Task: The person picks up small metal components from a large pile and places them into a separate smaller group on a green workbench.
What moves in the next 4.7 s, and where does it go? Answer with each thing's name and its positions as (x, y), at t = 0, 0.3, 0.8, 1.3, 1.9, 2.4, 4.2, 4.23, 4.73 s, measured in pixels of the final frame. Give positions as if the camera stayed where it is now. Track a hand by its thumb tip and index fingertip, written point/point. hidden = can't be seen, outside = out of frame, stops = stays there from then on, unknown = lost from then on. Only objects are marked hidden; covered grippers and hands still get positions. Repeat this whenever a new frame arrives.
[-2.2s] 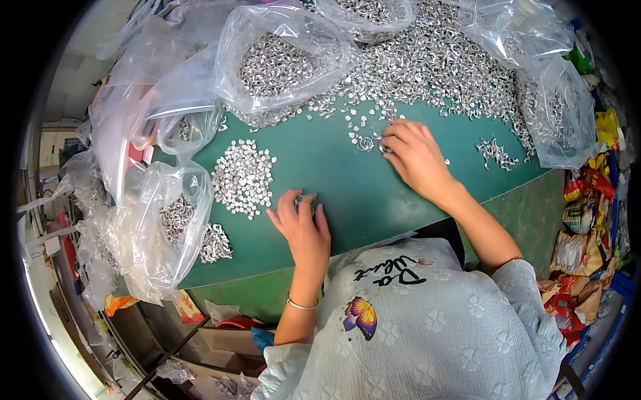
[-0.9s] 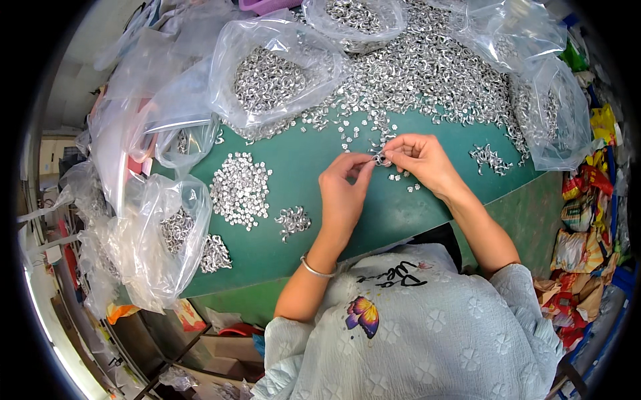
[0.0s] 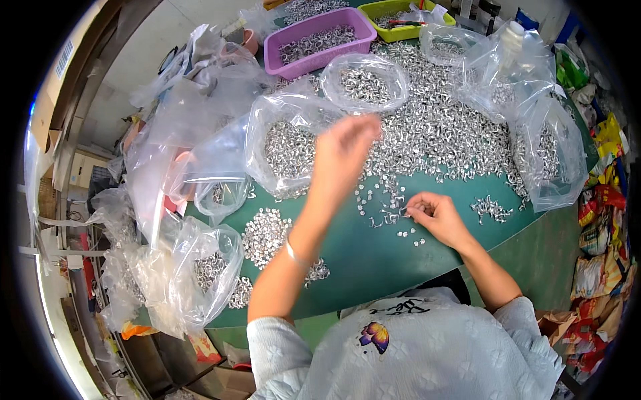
small silver metal ring piece: (404, 211) (407, 206) (399, 230) hidden hidden hidden hidden hidden hidden
handful of curved silver metal pieces: hidden hidden hidden (387, 212) (387, 212) (387, 212) hidden hidden (242, 295)
left hand: (372, 135)/(376, 125) (368, 227)/(370, 213) (387, 242)/(386, 234) (378, 232)/(374, 215) (378, 224)/(376, 205) (374, 216)/(372, 197) (317, 267)/(318, 261) (303, 268)/(304, 263) (248, 289)/(242, 282)
right hand: (408, 212)/(407, 212) (410, 204)/(409, 203) (405, 232)/(406, 229) (463, 40)/(464, 41) (413, 201)/(411, 189) (409, 204)/(401, 195) (407, 191)/(404, 177) (405, 191)/(402, 177) (344, 270)/(339, 260)

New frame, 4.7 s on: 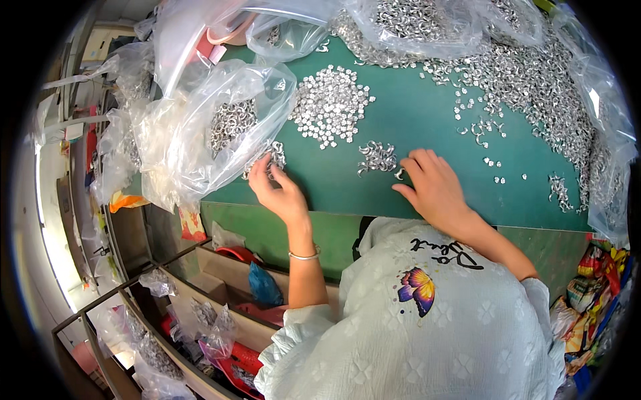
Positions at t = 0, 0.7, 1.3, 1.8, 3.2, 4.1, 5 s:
handful of curved silver metal pieces: (270, 171) (252, 174) hidden hidden hidden hidden hidden
left hand: (279, 166)/(274, 156) (253, 162)/(249, 154) (442, 156)/(447, 131) (444, 132)/(452, 120) (458, 167)/(465, 151) (454, 176)/(465, 166) (458, 180)/(469, 169)
right hand: (407, 180)/(408, 167) (473, 136)/(480, 113) (485, 162)/(491, 148) (490, 150)/(496, 145) (479, 148)/(484, 141) (485, 149)/(491, 147) (484, 141)/(487, 138)

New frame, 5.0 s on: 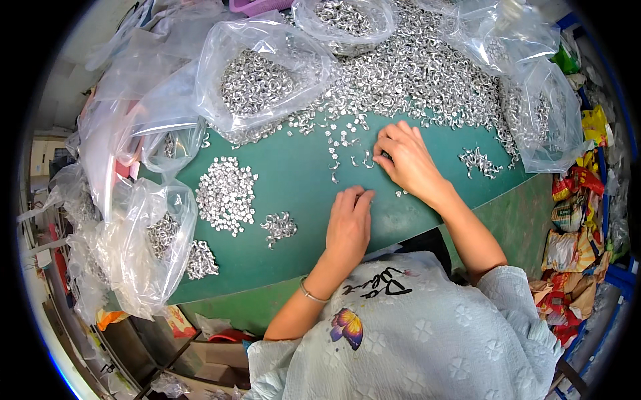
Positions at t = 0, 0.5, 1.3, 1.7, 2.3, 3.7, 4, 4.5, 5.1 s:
small bunch of curved silver metal pieces: hidden hidden (366, 198) (364, 204) (362, 216) stops
pinch of curved silver metal pieces: hidden hidden hidden hidden hidden (369, 160) (363, 159) (314, 185) hidden
left hand: (366, 207)/(371, 194) (369, 200)/(369, 189) (372, 195)/(369, 181) (374, 196)/(372, 179) (347, 195)/(341, 173) (371, 170)/(368, 153) (365, 167)/(363, 151) (321, 191)/(313, 176) (320, 215)/(314, 199)
right hand: (378, 159)/(379, 154) (381, 155)/(379, 150) (362, 146)/(369, 145) (380, 161)/(379, 157) (396, 133)/(397, 129) (388, 153)/(382, 146) (386, 155)/(381, 149) (390, 139)/(391, 133) (350, 199)/(345, 185)

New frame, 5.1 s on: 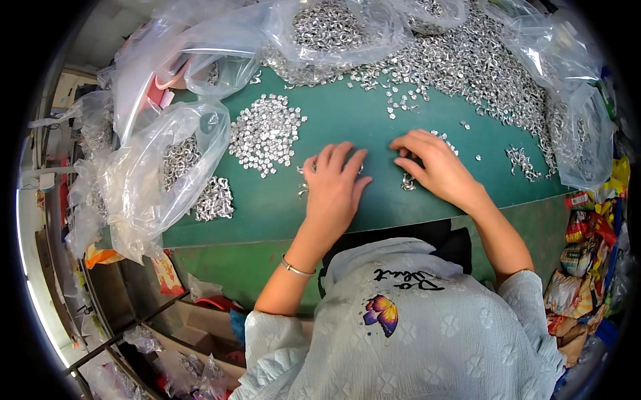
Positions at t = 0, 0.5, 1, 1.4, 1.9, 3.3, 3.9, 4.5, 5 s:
left hand: (362, 177)/(360, 158) (396, 189)/(404, 166) (390, 190)/(399, 181) (391, 182)/(400, 177) (406, 166)/(416, 162) (419, 153)/(428, 131) (408, 156)/(420, 137) (414, 118)/(416, 97) (426, 150)/(434, 123)
right hand: (398, 166)/(395, 151) (425, 181)/(425, 169) (411, 153)/(415, 133) (444, 154)/(448, 143) (425, 149)/(428, 138) (418, 121)/(424, 96) (440, 130)/(442, 116) (478, 94)/(479, 89) (464, 100)/(470, 97)

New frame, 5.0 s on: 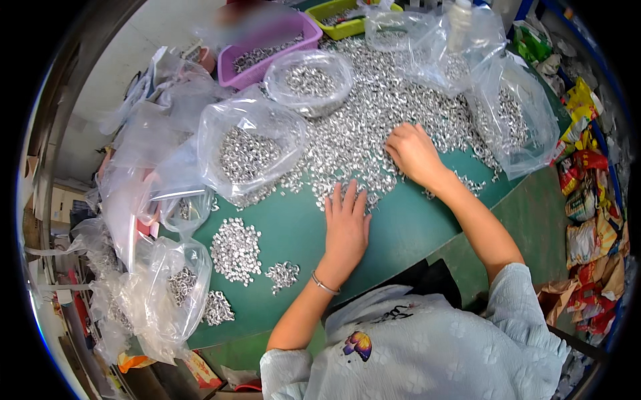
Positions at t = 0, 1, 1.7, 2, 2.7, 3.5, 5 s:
left hand: (367, 216)/(365, 190) (360, 211)/(361, 194) outside (276, 359)/(268, 337) (310, 289)/(293, 276) (325, 276)/(327, 268) (354, 224)/(355, 212)
right hand: (387, 153)/(391, 148) (374, 166)/(367, 159) (381, 196)/(374, 186) (433, 206)/(430, 193) (470, 236)/(471, 220) (480, 183)/(481, 170) (369, 141)/(354, 133)

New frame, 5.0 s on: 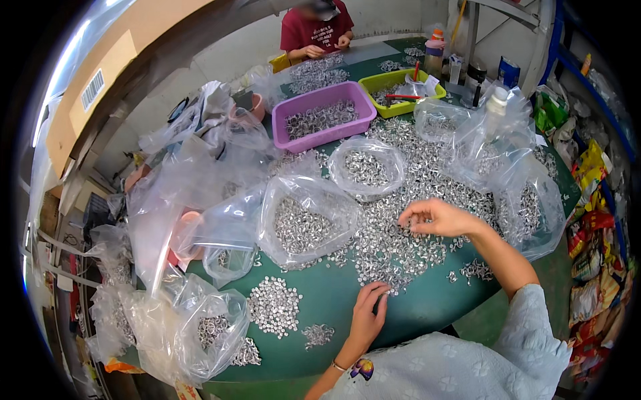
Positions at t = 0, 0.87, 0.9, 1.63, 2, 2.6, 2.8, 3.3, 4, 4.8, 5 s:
left hand: (385, 296)/(388, 287) (377, 297)/(385, 288) (376, 296)/(383, 288) (375, 287)/(372, 262) (363, 286)/(368, 274) (359, 296)/(354, 276) (372, 303)/(365, 288) (375, 301)/(373, 288) stops
right hand: (410, 230)/(398, 221) (394, 136)/(391, 132) (395, 137)/(391, 131) (423, 255)/(421, 242) (401, 288)/(394, 279) (405, 273)/(400, 261) (410, 275)/(408, 262) (393, 299)/(392, 293) (392, 299)/(389, 291) (392, 281)/(385, 272) (395, 277)/(390, 269)

